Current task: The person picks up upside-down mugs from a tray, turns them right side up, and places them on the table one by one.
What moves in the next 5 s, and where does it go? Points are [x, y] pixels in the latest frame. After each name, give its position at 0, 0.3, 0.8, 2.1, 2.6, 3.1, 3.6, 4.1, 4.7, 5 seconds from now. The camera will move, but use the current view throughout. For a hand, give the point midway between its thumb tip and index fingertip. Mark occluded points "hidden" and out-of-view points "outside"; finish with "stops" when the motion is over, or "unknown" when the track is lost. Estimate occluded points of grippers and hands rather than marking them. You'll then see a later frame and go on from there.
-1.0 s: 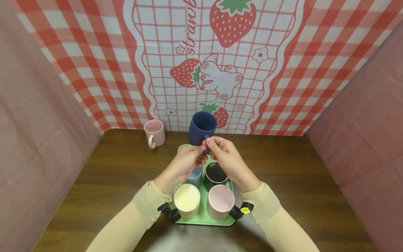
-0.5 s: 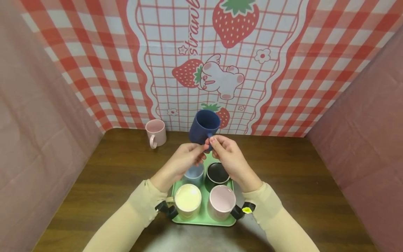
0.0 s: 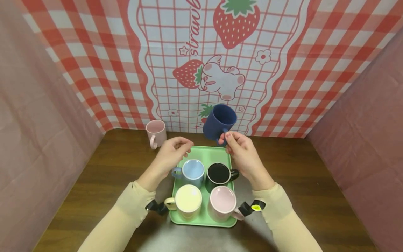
dark blue mug: [220, 122] [232, 121] [243, 124] [247, 137] stops
left hand: [196, 144] [185, 146] [179, 158] [182, 169] stops
right hand: [227, 137] [238, 136] [248, 138] [251, 147] [253, 146] [254, 146] [253, 144] [255, 145] [251, 154] [245, 163]

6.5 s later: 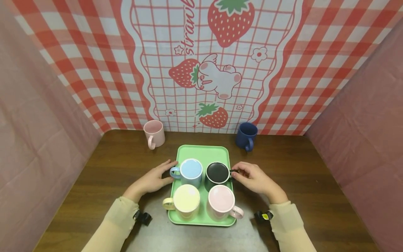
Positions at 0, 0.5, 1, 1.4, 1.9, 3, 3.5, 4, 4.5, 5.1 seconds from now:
black mug: [217, 176] [217, 176] [217, 176] [217, 175] [216, 174] [216, 172] [219, 165] [222, 159] [226, 153] [230, 148]
right hand: [235, 174] [235, 177] [235, 177] [235, 176] [235, 175] [235, 173] [238, 166] [243, 162] [244, 159] [245, 157]

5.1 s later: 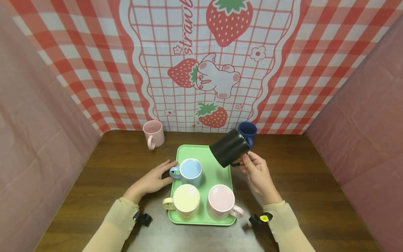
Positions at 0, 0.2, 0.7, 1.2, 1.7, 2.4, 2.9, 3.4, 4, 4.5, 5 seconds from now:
black mug: [230, 148] [234, 145] [234, 144] [236, 137] [228, 136] [232, 141] [234, 141] [225, 135] [225, 134] [217, 125] [193, 117]
left hand: [180, 170] [180, 170] [176, 162] [196, 151] [219, 157] [228, 159] [231, 161] [228, 157] [225, 151] [217, 144] [196, 132]
right hand: [245, 156] [246, 154] [245, 155] [241, 152] [235, 151] [227, 154] [228, 159] [224, 160] [222, 158] [224, 153] [230, 157]

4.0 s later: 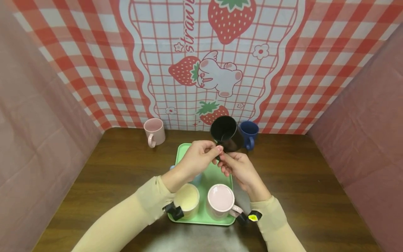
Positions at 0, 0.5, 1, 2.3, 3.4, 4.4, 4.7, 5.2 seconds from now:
black mug: [226, 134] [218, 124] [194, 116] [180, 126] [179, 129] stops
left hand: [226, 151] [218, 144] [197, 131] [184, 136] [184, 138] [183, 139] [183, 139] [177, 140]
right hand: [223, 158] [225, 153] [231, 157] [233, 163] stops

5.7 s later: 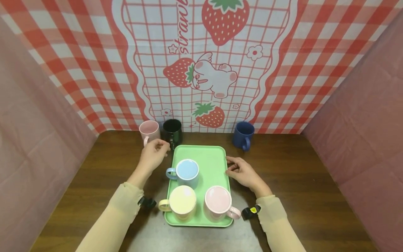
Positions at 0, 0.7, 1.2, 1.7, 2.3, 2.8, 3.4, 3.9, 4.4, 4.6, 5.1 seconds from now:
left hand: [172, 144] [175, 157] [178, 166] [177, 169] [177, 172] [177, 172] [177, 172] [178, 171] [180, 168] stops

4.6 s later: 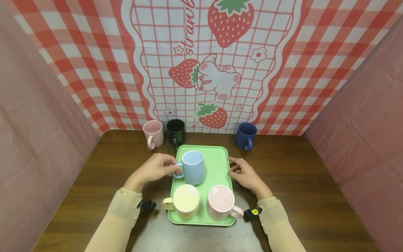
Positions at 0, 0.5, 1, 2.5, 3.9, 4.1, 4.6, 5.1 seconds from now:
light blue mug: [193, 167] [191, 166] [191, 165] [196, 161] [190, 144] [189, 141] [192, 142] [192, 139]
left hand: [183, 169] [182, 167] [182, 165] [185, 163] [182, 154] [182, 153] [183, 154] [186, 153]
right hand: [232, 164] [232, 164] [232, 164] [232, 164] [232, 164] [232, 164] [234, 164] [219, 159]

